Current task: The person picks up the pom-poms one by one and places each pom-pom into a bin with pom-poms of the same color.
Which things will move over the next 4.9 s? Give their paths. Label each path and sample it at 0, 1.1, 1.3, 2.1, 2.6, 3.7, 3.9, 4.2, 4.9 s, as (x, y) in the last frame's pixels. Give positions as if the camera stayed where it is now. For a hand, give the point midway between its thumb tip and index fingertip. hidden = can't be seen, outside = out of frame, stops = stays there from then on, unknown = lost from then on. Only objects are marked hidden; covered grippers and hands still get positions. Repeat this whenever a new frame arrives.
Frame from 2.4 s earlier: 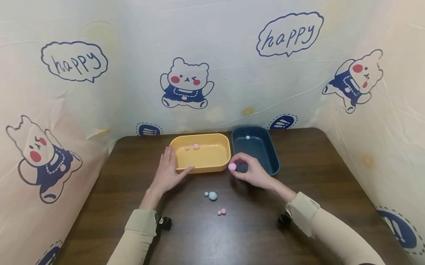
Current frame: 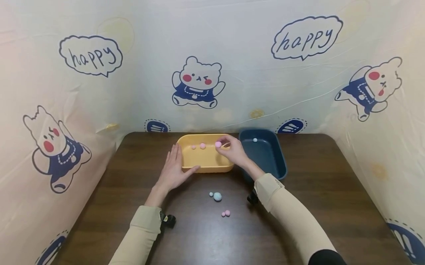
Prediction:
large pink pom-pom: (218, 144) (217, 146) (217, 145) (216, 144) (213, 160) hidden hidden hidden hidden
right hand: (210, 145) (209, 146) (209, 146) (209, 145) (209, 145) (217, 160) (219, 165) (221, 173) (228, 190)

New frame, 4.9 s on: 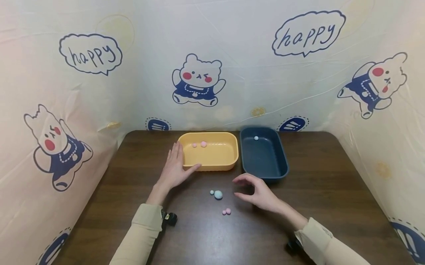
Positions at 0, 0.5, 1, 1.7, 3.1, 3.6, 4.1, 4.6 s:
medium pink pom-pom: (228, 211) (228, 211) (228, 211) (228, 211) (236, 195) (236, 195) (235, 195) (236, 191)
small pink pom-pom: (224, 212) (224, 212) (224, 212) (224, 212) (232, 194) (226, 206) stops
right hand: (228, 188) (229, 198) (225, 208) (222, 212) (228, 198) (229, 197) (228, 197) (230, 193)

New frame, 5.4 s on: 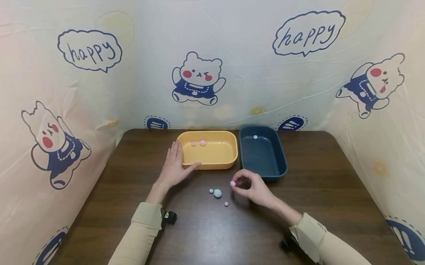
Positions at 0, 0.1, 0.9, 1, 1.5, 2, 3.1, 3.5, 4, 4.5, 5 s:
medium pink pom-pom: (233, 183) (233, 181) (231, 166) (230, 165) (228, 158) (222, 150) (214, 141) (214, 141) (216, 150) stops
right hand: (226, 185) (226, 183) (224, 167) (224, 166) (221, 160) (216, 151) (208, 141) (208, 141) (209, 143) (211, 152) (213, 163)

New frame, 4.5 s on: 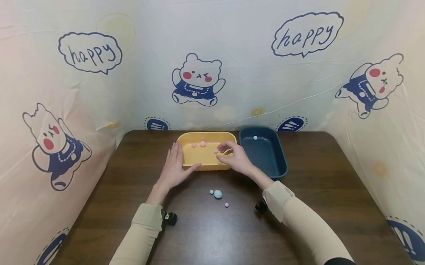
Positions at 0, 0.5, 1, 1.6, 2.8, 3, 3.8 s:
right hand: (211, 153) (213, 164) (218, 176) (226, 190) (221, 201) stops

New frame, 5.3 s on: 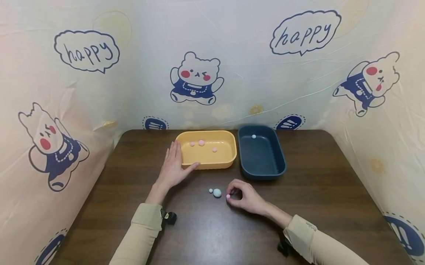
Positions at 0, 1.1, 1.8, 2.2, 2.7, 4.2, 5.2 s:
small pink pom-pom: (228, 197) (235, 173) (233, 161) (228, 157) (224, 152) (212, 143) (217, 153)
right hand: (221, 198) (227, 175) (225, 162) (221, 158) (217, 153) (206, 142) (221, 147)

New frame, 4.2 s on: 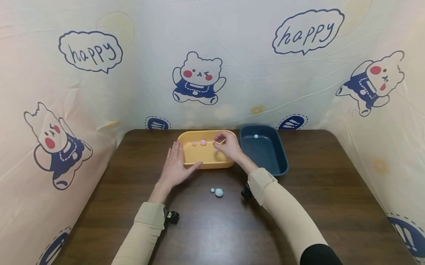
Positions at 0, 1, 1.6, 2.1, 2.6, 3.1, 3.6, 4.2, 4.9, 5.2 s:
small pink pom-pom: (214, 143) (220, 153) stops
right hand: (208, 142) (223, 146) (260, 149) (267, 148) unknown

